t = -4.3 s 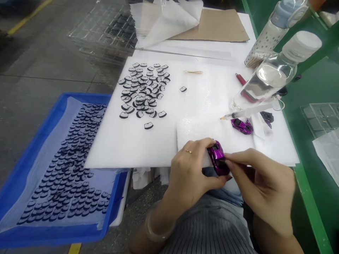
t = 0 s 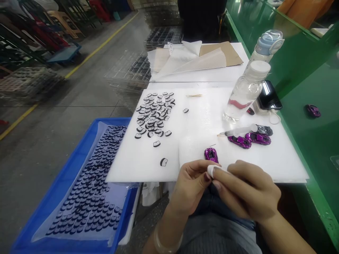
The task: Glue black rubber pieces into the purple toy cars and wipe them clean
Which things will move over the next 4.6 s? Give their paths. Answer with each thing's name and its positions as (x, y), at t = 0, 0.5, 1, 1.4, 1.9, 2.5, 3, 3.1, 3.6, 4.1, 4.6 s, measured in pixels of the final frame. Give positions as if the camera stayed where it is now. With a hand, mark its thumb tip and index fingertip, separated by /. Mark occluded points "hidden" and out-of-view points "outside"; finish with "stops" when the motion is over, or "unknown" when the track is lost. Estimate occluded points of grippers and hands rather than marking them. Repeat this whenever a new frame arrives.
purple toy car: (211, 156) (211, 156) (213, 162) (213, 160) (212, 164) (280, 155) (338, 199) stops
purple toy car: (313, 111) (313, 111) (313, 111) (313, 111) (313, 111) (313, 111) (328, 134) (333, 135) (214, 167) (219, 170) (220, 169)
white wiping cloth: (215, 171) (240, 163) (231, 165) (228, 166) (227, 179) (266, 154) stops
glue syringe: (238, 131) (238, 131) (238, 131) (238, 131) (238, 131) (238, 131) (238, 131) (238, 131) (238, 131) (283, 171) (274, 165)
small black rubber piece: (209, 176) (216, 171) (215, 169) (214, 166) (215, 170) hidden hidden hidden hidden hidden hidden
left hand: (215, 175)/(217, 168) (216, 177)/(215, 167) (208, 167)/(212, 160) (209, 167)/(213, 157) (212, 174)/(214, 162) (217, 182)/(212, 158) (215, 178)/(214, 162) (214, 178)/(214, 162) (208, 178)/(216, 165) (230, 186)/(224, 163) (234, 184)/(223, 161)
right hand: (225, 181)/(215, 175) (238, 167)/(233, 166) (221, 166)/(223, 161) (223, 167)/(223, 161) (233, 166)/(228, 161) (273, 164)/(282, 152) (330, 132)/outside (331, 123)/outside (222, 155)/(226, 149) (309, 165)/(266, 178) (304, 150)/(267, 176)

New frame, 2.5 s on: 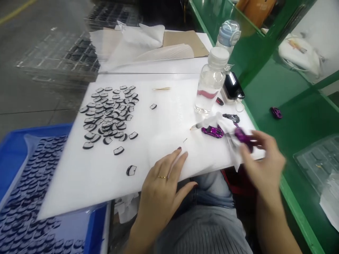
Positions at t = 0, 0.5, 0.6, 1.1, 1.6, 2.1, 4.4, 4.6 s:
purple toy car: (244, 138) (285, 166) stops
purple toy car: (276, 113) (277, 115) (280, 115) (184, 164) (191, 165) (191, 165) (195, 164) (192, 156)
glue syringe: (207, 123) (207, 123) (207, 123) (207, 123) (245, 154) (238, 149) (203, 121) (202, 121)
left hand: (194, 177)/(185, 154) (191, 174)/(188, 157) (191, 174)/(189, 157) (183, 176)/(189, 161) (205, 178)/(197, 156) (208, 175)/(196, 154) (208, 172)/(196, 150) (200, 174)/(192, 152)
right hand: (241, 148)/(247, 135) (278, 113)/(284, 113) (278, 106)/(284, 105) (194, 149)/(198, 142) (262, 145)/(233, 163) (259, 131)/(235, 161) (240, 103)/(216, 118) (248, 110)/(241, 115)

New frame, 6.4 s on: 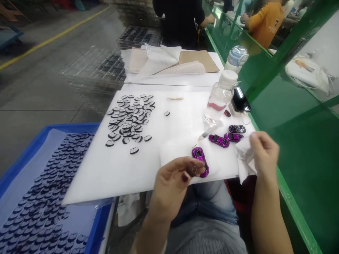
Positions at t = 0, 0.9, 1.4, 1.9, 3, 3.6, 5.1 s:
purple toy car: (200, 162) (200, 162) (199, 158) (200, 161) (220, 155) (289, 163) (289, 163)
purple toy car with dark underside: (237, 129) (237, 129) (237, 129) (237, 129) (237, 129) (236, 130) (203, 173)
white wiping cloth: (246, 157) (209, 179) (219, 166) (217, 173) (237, 149) stops
glue syringe: (212, 129) (212, 129) (212, 129) (212, 129) (212, 129) (212, 129) (256, 148)
small black rubber piece: (192, 169) (192, 173) (203, 167) (201, 164) hidden hidden hidden
left hand: (191, 175)/(196, 164) (194, 176)/(197, 167) (204, 169)/(204, 161) (198, 165)/(201, 157) (200, 175)/(198, 156) (201, 174)/(202, 163) (202, 185)/(204, 160)
right hand: (262, 132)/(258, 140) (215, 178)/(209, 181) (208, 164)/(209, 163) (206, 163)/(210, 164) (228, 162)/(232, 146) (238, 131)/(233, 125) (231, 145)/(222, 143)

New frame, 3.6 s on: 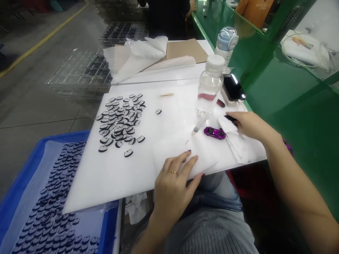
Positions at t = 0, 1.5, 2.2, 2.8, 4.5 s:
purple toy car with dark underside: (231, 119) (194, 168) (194, 167) (194, 168) (196, 168)
glue syringe: (201, 123) (251, 135) (243, 147) (243, 147) (208, 123)
left hand: (197, 168)/(197, 157) (198, 180)/(198, 154) (201, 178)/(197, 155) (201, 178)/(197, 154) (198, 178)/(196, 155)
right hand: (233, 120)/(228, 114) (220, 136)/(210, 135) (266, 153)/(222, 180) (256, 148)/(224, 175) (220, 112)/(202, 119)

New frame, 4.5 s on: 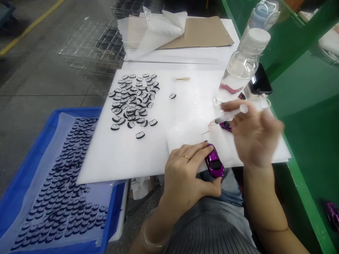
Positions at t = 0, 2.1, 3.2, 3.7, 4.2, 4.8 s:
clear plastic bottle with white cap: (240, 71) (240, 71) (240, 71) (240, 71) (252, 69) (262, 68)
white wiping cloth: hidden (230, 140) hidden hidden hidden (323, 32)
left hand: (213, 172)/(213, 147) (133, 165)/(129, 156) (191, 155)/(194, 151) (186, 154)/(193, 152) (180, 156)/(192, 152) (190, 157)/(199, 149)
right hand: (258, 101)/(229, 109) (215, 139)/(225, 141) (205, 124)/(205, 130) unknown

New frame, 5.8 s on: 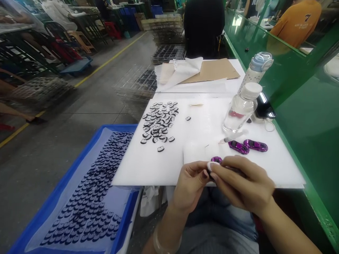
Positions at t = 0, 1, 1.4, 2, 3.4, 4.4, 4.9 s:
purple toy car with dark underside: (216, 161) (217, 165) (217, 167) (218, 167) (337, 184) (327, 198) (327, 198)
purple toy car: (238, 147) (238, 147) (238, 147) (238, 147) (238, 147) (217, 167) (221, 177)
white wiping cloth: (213, 167) (232, 172) (232, 173) (231, 180) (260, 165) stops
glue syringe: (233, 137) (233, 137) (233, 137) (233, 137) (233, 137) (233, 137) (264, 139)
small black rubber piece: (209, 174) (221, 172) (219, 172) (220, 172) hidden hidden hidden
left hand: (212, 172)/(213, 166) (222, 175)/(221, 165) (214, 170)/(218, 161) (217, 176)/(217, 162) (215, 180)/(216, 167) (212, 179)/(218, 167) (223, 188)/(221, 166)
right hand: (220, 174)/(210, 170) (229, 169)/(228, 169) (224, 169)/(227, 174) (235, 171)/(232, 170) (331, 178)/outside (225, 170)/(224, 162) (232, 137)/(226, 138)

